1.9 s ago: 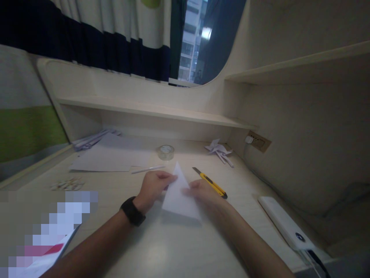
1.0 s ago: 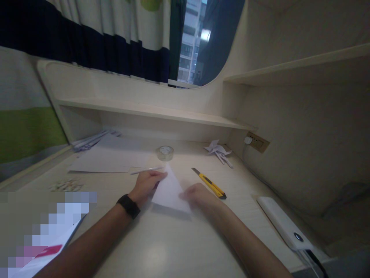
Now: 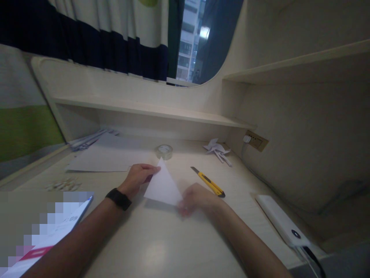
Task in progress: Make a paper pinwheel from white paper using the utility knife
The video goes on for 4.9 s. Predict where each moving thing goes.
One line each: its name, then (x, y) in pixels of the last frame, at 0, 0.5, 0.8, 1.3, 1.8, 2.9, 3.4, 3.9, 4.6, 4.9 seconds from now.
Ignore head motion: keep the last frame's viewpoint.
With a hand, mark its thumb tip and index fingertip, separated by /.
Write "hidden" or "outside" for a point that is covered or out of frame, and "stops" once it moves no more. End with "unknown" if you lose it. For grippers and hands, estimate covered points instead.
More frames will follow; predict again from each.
creased white paper square: (164, 188) (165, 187) (173, 198) (171, 191) (170, 217) (158, 241) (161, 234) (167, 237) (175, 243) (174, 245)
left hand: (162, 169)/(159, 174) (163, 168)/(161, 173) (174, 177)/(171, 183) (170, 172)/(168, 176) (170, 184)/(172, 180) (162, 222)/(161, 225) (164, 215)/(161, 223) (172, 216)/(165, 224) (161, 223)/(156, 232) (160, 223)/(154, 230)
right hand: (179, 209)/(181, 209) (186, 182)/(185, 187) (178, 186)/(180, 191) (179, 186)/(181, 192) (180, 204)/(180, 205) (200, 227)/(199, 233) (176, 214)/(178, 216) (173, 219)/(177, 222) (180, 227)/(181, 226) (173, 226)/(176, 227)

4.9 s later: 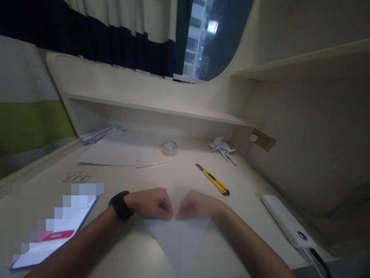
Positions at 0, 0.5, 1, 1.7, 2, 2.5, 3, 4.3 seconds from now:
creased white paper square: (179, 238) (184, 233) (192, 229) (192, 217) (183, 225) (177, 206) (174, 199) (185, 177)
left hand: (166, 216)/(161, 223) (166, 214)/(158, 219) (165, 212)/(159, 220) (173, 185)/(172, 191) (175, 203)/(168, 209) (168, 188)/(160, 195) (167, 184)/(165, 192) (165, 167)/(169, 169)
right hand: (179, 220)/(181, 221) (183, 215)/(187, 218) (191, 211)/(194, 214) (192, 201)/(196, 206) (186, 207)/(191, 212) (209, 195)/(209, 200) (187, 211)/(179, 190) (195, 182)/(193, 178)

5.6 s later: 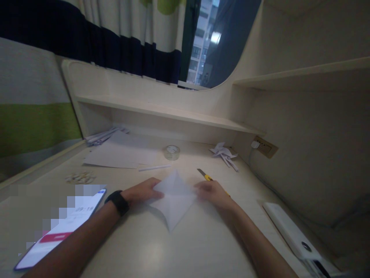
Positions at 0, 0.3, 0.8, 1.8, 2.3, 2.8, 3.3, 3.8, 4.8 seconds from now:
creased white paper square: (174, 198) (175, 199) (173, 199) (174, 202) (175, 203) (175, 210) (176, 213) (176, 214) (179, 213)
yellow utility knife: (208, 178) (212, 181) (215, 179) (204, 208) (204, 209) (209, 214) (207, 213) (204, 215) (200, 224)
right hand: (198, 190)/(196, 189) (212, 183)/(215, 177) (214, 182)/(214, 179) (203, 211)/(197, 190) (202, 206)/(195, 190) (207, 233)/(194, 198) (205, 224)/(195, 196) (204, 220)/(193, 204) (204, 233)/(203, 230)

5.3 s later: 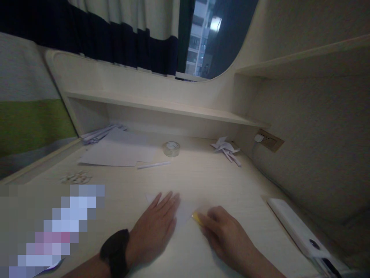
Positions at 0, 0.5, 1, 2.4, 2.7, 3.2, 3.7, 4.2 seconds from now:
yellow utility knife: (199, 220) (199, 217) (199, 217) (206, 214) (206, 214) (207, 214) (210, 214) (214, 214)
right hand: (207, 229)/(197, 220) (208, 225)/(200, 218) (209, 224)/(200, 215) (212, 220)/(209, 214) (211, 220)/(210, 218) (212, 219)/(213, 220) (216, 219)/(216, 221) (221, 219)/(221, 222)

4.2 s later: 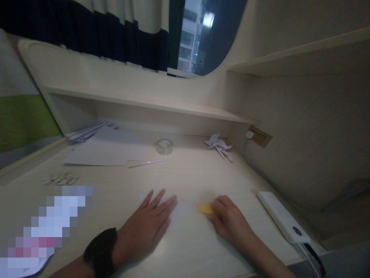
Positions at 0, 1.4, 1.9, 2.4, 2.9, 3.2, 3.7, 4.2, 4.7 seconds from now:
creased white paper square: (179, 210) hidden (160, 196) (165, 196) (171, 195) (170, 201) (169, 207) (180, 209) (175, 224)
yellow utility knife: (206, 209) (196, 192) (193, 195) (192, 184) (182, 174) (186, 192) (199, 204) (214, 230) (209, 231)
right hand: (213, 214)/(213, 217) (186, 184)/(189, 186) (185, 196)/(186, 193) (185, 186)/(189, 179) (182, 182)/(179, 171) (182, 202)/(180, 189) (193, 217)/(193, 204) (224, 240)/(207, 221) (219, 243)/(205, 220)

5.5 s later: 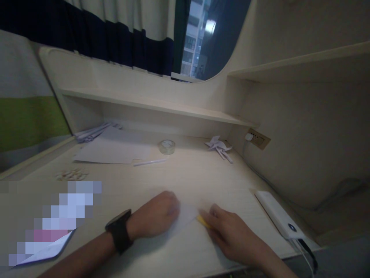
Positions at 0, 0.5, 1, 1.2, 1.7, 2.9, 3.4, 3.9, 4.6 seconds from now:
creased white paper square: (182, 219) (188, 215) (189, 214) (189, 214) (189, 214) (183, 202) (181, 201) (174, 166) (170, 181)
yellow utility knife: (204, 222) (204, 223) (203, 223) (202, 222) (203, 219) (213, 194) (228, 204) (228, 204) hidden
left hand: (178, 207)/(179, 213) (184, 219)/(188, 199) (183, 220)/(190, 201) (183, 220)/(190, 201) (183, 221)/(189, 202) (177, 202)/(172, 211) (169, 203)/(171, 206) (164, 171)/(158, 159) (155, 181)/(158, 180)
right hand: (214, 230)/(201, 216) (214, 233)/(202, 218) (214, 233)/(202, 216) (214, 234)/(202, 217) (216, 232)/(204, 217) (217, 202)/(211, 190) (188, 205)/(184, 191) (183, 172)/(181, 175) (187, 184)/(183, 178)

